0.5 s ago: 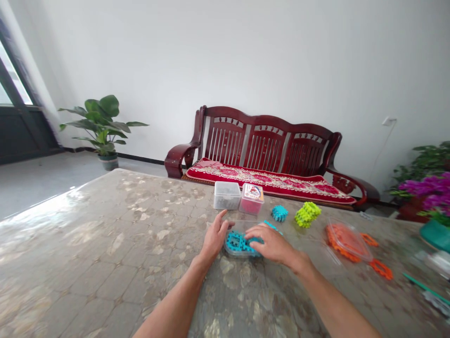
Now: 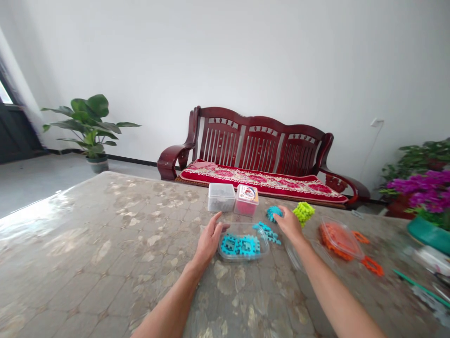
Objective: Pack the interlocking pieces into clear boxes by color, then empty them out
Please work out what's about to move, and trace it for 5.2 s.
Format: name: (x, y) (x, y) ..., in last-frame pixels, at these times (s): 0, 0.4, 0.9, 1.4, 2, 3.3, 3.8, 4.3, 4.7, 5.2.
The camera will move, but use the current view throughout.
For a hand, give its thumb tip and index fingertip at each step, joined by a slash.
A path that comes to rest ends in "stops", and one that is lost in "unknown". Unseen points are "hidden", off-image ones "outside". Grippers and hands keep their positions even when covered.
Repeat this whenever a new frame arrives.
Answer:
bunch of blue square interlocking pieces: (274, 212) (274, 212) (274, 210) (236, 232) (253, 243) (250, 242) hidden hidden hidden hidden
bunch of blue square interlocking frames: (273, 216) (273, 216) (273, 216) (273, 216) (273, 216) (276, 213) (236, 236) (242, 242) stops
right hand: (275, 214)/(277, 207) (272, 215)/(278, 212) (273, 215)/(276, 206) (241, 243)/(237, 222) (261, 243)/(251, 236) (273, 215)/(277, 210) (240, 244)/(235, 221) (253, 249)/(244, 235) (250, 247)/(242, 240) (274, 218)/(273, 211)

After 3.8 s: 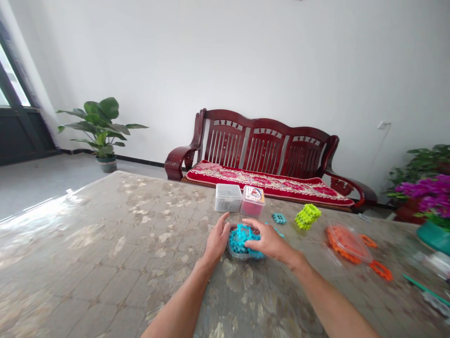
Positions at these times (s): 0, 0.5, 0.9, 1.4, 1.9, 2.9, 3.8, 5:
gray-blue square interlocking piece: (279, 219) (279, 219) (279, 219) (279, 219) (278, 216) (260, 234) (257, 237) hidden
right hand: (248, 243)/(243, 221) (261, 249)/(252, 235) (258, 246)/(250, 240) (281, 220)/(279, 212) (278, 221)/(282, 215) (266, 244)/(255, 229) (255, 239)/(250, 241) (277, 228)/(273, 228)

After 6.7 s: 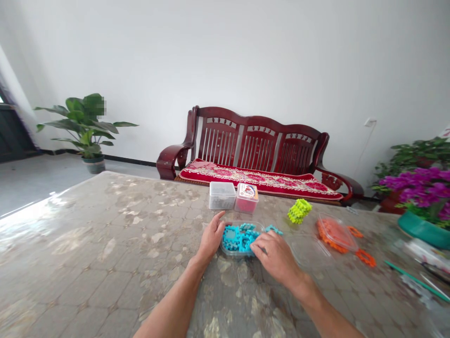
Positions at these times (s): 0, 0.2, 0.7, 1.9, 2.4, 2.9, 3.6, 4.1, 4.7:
small blue interlocking piece: (271, 229) (271, 229) (271, 230) (239, 237) (236, 236) hidden hidden hidden hidden
right hand: (253, 244)/(252, 254) (269, 231)/(264, 232) (276, 234)/(273, 230) (249, 237)/(243, 237) (253, 225)/(248, 222) (262, 228)/(258, 228) (267, 235)/(265, 236) (267, 245)/(263, 246) (260, 243)/(254, 243)

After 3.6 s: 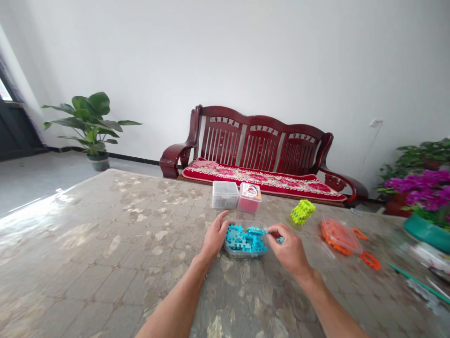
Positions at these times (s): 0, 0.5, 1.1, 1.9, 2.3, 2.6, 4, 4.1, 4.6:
small gray-blue interlocking piece: (281, 239) hidden hidden (278, 235) (278, 228) (253, 226) hidden hidden hidden
right hand: (270, 235)/(268, 236) (270, 245)/(266, 246) (263, 243)/(257, 243) (280, 237)/(278, 233) (282, 230)/(281, 226) (260, 229)/(256, 222) (309, 241)/(305, 235) (316, 245)/(312, 238) (316, 248)/(315, 241)

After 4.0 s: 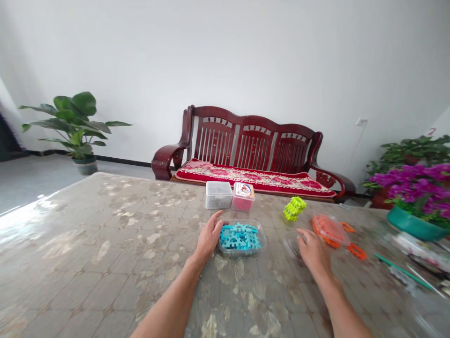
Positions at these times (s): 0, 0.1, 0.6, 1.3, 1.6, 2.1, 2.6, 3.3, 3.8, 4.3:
clear plastic lid: (295, 244) (295, 244) (295, 244) (305, 247) (297, 245) (299, 249) (285, 231) (246, 235) stops
right hand: (300, 236)/(296, 231) (307, 240)/(303, 233) (307, 243)/(306, 236) (315, 247)/(314, 237) (311, 244)/(309, 239) (315, 243)/(311, 245) (295, 235)/(291, 232) (265, 230)/(261, 224) (262, 231)/(253, 217) (262, 232)/(252, 219)

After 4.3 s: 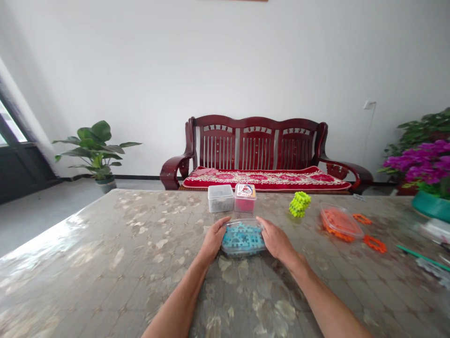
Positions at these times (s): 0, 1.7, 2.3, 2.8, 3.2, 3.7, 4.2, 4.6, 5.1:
clear plastic box for blue pieces: (243, 239) (245, 241) (243, 233) (242, 226) (254, 228) (283, 236) (325, 250) (372, 265) (372, 265)
clear plastic lid: (243, 234) (245, 237) (244, 227) (243, 219) (254, 222) (286, 231) (328, 245) (375, 260) (375, 260)
empty clear plastic box: outside outside outside outside outside outside outside outside (397, 314)
right hand: (265, 230)/(256, 218) (268, 226)/(262, 221) (278, 230)/(265, 227) (273, 230)/(264, 228) (277, 230)/(269, 224) (287, 228)/(279, 222) (382, 280)/(377, 261) outside (359, 324)/(343, 312)

